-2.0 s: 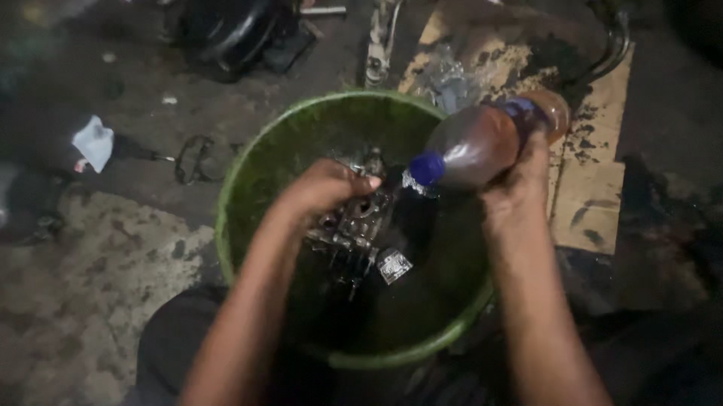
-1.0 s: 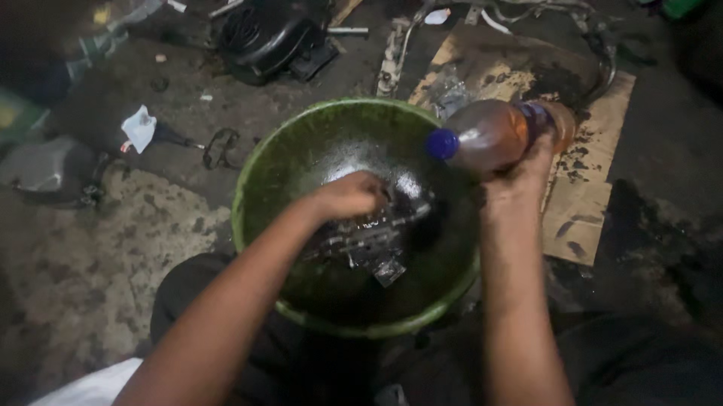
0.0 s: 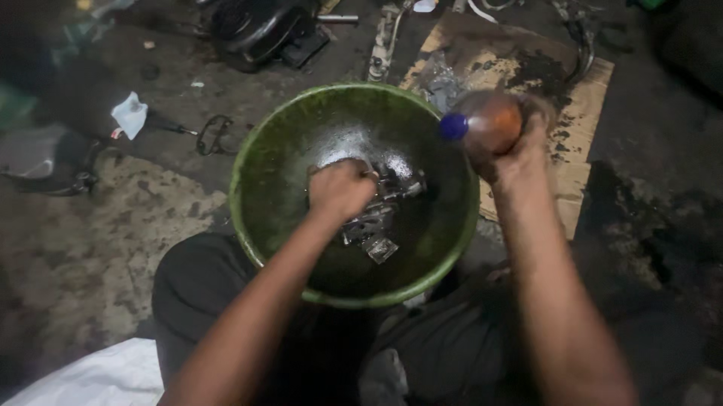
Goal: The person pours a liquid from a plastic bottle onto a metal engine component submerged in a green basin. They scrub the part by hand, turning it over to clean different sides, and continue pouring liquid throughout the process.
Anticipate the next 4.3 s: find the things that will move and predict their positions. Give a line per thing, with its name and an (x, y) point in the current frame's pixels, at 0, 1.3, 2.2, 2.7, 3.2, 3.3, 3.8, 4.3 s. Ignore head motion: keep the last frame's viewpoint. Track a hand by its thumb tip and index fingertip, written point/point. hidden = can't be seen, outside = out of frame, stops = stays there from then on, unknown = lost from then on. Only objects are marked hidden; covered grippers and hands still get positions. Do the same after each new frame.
plastic bottle with blue cap and label: (500, 122) (510, 71) (477, 119) (489, 116) (499, 110) (502, 108) (516, 99) (504, 103)
left hand: (372, 177)/(366, 173) (382, 184)/(372, 173) (382, 196)/(378, 182) (384, 192)/(377, 179) (392, 179)/(377, 183) (387, 182)/(383, 172) (336, 197)/(347, 172) (334, 205)/(346, 180)
right hand: (531, 109)/(496, 108) (503, 74)/(534, 66) (503, 96)/(478, 97) (526, 95)/(495, 91) (529, 87)/(496, 88) (538, 89)/(504, 88) (551, 85)/(515, 78) (534, 79)/(498, 76)

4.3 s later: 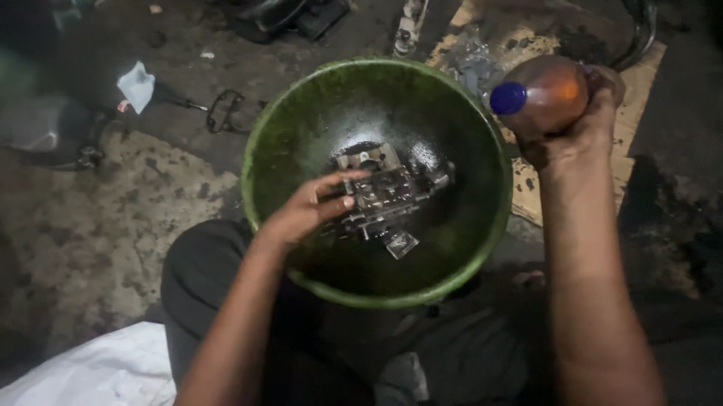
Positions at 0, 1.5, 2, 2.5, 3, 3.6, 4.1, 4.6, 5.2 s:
plastic bottle with blue cap and label: (556, 94) (522, 96) (469, 78) (476, 76) (472, 73) (482, 76) (520, 90) (533, 85) (544, 85)
left hand: (352, 205)/(366, 176) (357, 206)/(370, 184) (363, 208)/(368, 197) (356, 191)/(366, 185) (354, 199)/(365, 186) (362, 200)/(365, 186) (351, 177)/(364, 168) (351, 182)/(366, 171) (367, 187)/(377, 176)
right hand: (597, 66)/(552, 60) (565, 85)/(531, 85) (470, 77)/(494, 64) (487, 70)/(501, 68) (475, 73)/(492, 68) (495, 71)/(501, 64) (561, 77)/(525, 76) (584, 68)/(532, 56) (601, 68)/(546, 53)

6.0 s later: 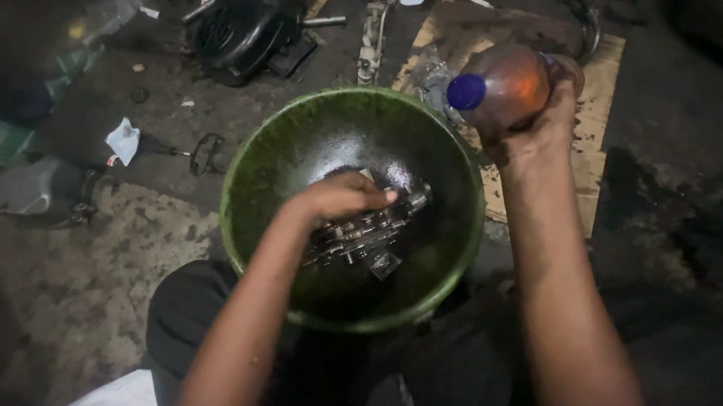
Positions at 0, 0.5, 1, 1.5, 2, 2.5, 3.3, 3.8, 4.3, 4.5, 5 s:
plastic bottle with blue cap and label: (516, 87) (521, 90) (506, 67) (507, 70) (486, 107) (523, 92) (540, 98) (539, 93) (545, 89) (548, 89) (502, 96)
metal engine cylinder head: (364, 219) (369, 220) (368, 217) (366, 214) (373, 221) (378, 221) (360, 222) (360, 226) (358, 222) (352, 218) (341, 189)
left hand: (393, 198)/(377, 212) (388, 201)/(382, 208) (384, 198)/(380, 201) (391, 183)/(371, 206) (407, 183)/(381, 203) (402, 190)/(391, 198) (376, 198)/(372, 209) (367, 201)/(371, 210) (382, 182)/(363, 188) (332, 183)/(333, 203) (287, 186)/(296, 185)
right hand: (566, 76)/(515, 70) (539, 77)/(530, 84) (495, 70)/(538, 59) (510, 64)/(530, 60) (519, 84)/(490, 89) (566, 76)/(525, 74) (580, 71)/(544, 65) (590, 75)/(546, 65) (602, 68)/(544, 60) (603, 72)/(550, 53) (548, 69)/(512, 65)

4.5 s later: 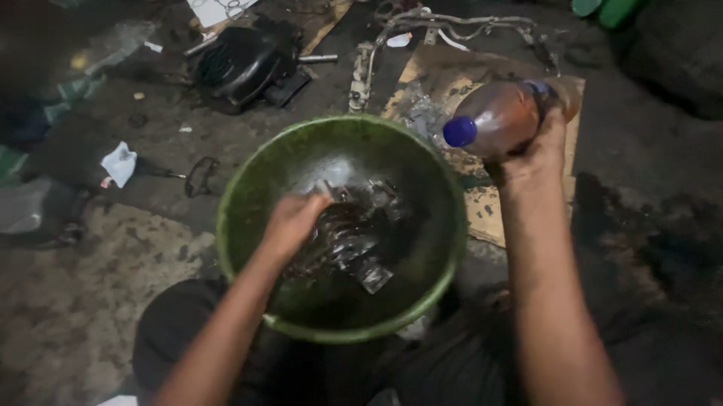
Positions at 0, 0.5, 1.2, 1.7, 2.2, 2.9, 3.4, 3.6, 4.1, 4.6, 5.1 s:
plastic bottle with blue cap and label: (512, 116) (475, 122) (445, 116) (435, 118) (420, 117) (410, 124) (432, 122) (430, 121) (425, 124) (412, 123) (421, 122)
metal engine cylinder head: (343, 230) (332, 206) (335, 212) (328, 216) (324, 214) (332, 219) (334, 223) (334, 221) (342, 227) (338, 226) (330, 223)
left hand: (325, 197)/(325, 216) (281, 203)/(289, 203) (312, 208)/(314, 231) (309, 229)/(322, 231) (313, 232)/(323, 239) (322, 221)/(320, 245) (317, 217)/(309, 251) (313, 227)/(327, 242) (325, 231)/(336, 256) (325, 242)/(337, 246) (328, 253)/(335, 248)
right hand: (554, 102)/(511, 87) (511, 100)/(482, 97) (437, 124)/(479, 111) (424, 135)/(469, 114) (410, 142)/(458, 117) (401, 146)/(452, 115) (436, 127)/(461, 112) (431, 139)/(472, 118) (420, 147)/(468, 122) (408, 139)/(449, 114) (436, 114)/(439, 110)

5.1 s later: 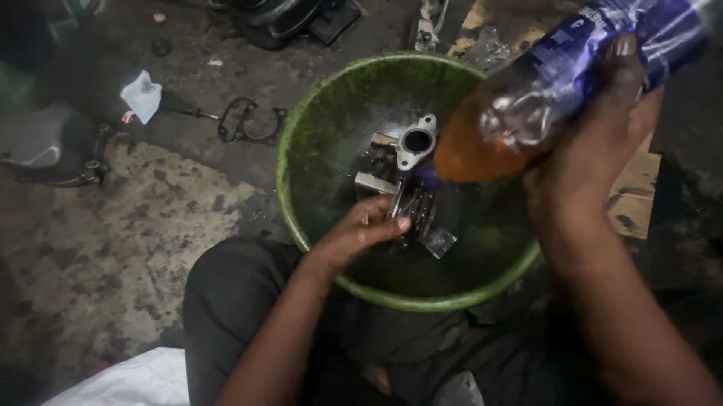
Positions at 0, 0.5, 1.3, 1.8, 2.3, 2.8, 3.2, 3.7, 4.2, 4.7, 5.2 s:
plastic bottle with blue cap and label: (582, 73) (601, 80) (618, 90) (648, 57) (668, 61) (695, 42) (707, 24) (705, 26) (672, 39) (673, 35) (702, 40)
metal engine cylinder head: (407, 188) (410, 182) (407, 181) (417, 172) (426, 176) (434, 179) (432, 179) (436, 177) stops
left hand: (405, 223)/(407, 217) (393, 206)/(400, 205) (393, 212)/(393, 199) (390, 187)/(385, 154) (427, 140)/(403, 129) (472, 182)/(457, 147) (467, 183)/(460, 144) (463, 177)/(458, 145) (471, 192)/(459, 142) (469, 192)/(457, 141) (462, 183)/(458, 133)
right hand: (626, 64)/(604, 59) (668, 56)/(615, 50) (686, 68)/(623, 60) (722, 51)/(658, 53) (722, 48)/(674, 52) outside (720, 49)/outside outside (706, 38)/(694, 25) (697, 46)/(711, 28) outside

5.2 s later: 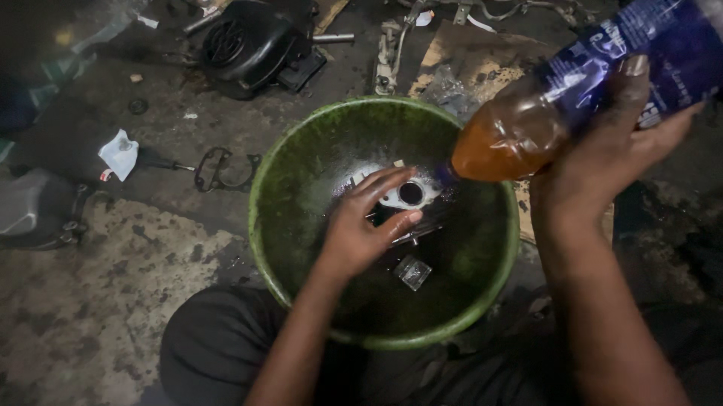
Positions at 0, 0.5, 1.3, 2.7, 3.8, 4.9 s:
plastic bottle with blue cap and label: (604, 81) (567, 111) (557, 117) (572, 108) (567, 111) (524, 136)
metal engine cylinder head: (398, 212) (398, 218) (402, 217) (383, 209) (355, 208) (358, 202)
left hand: (421, 218)/(412, 171) (399, 191)/(401, 172) (384, 217)/(409, 183) (356, 220)/(381, 189) (329, 205)/(319, 190) (347, 211)/(323, 220)
right hand: (631, 85)/(660, 60) (623, 102)/(577, 105) (618, 112)/(555, 110) (636, 92)/(570, 80) (630, 107)/(571, 94) (524, 132)/(560, 144)

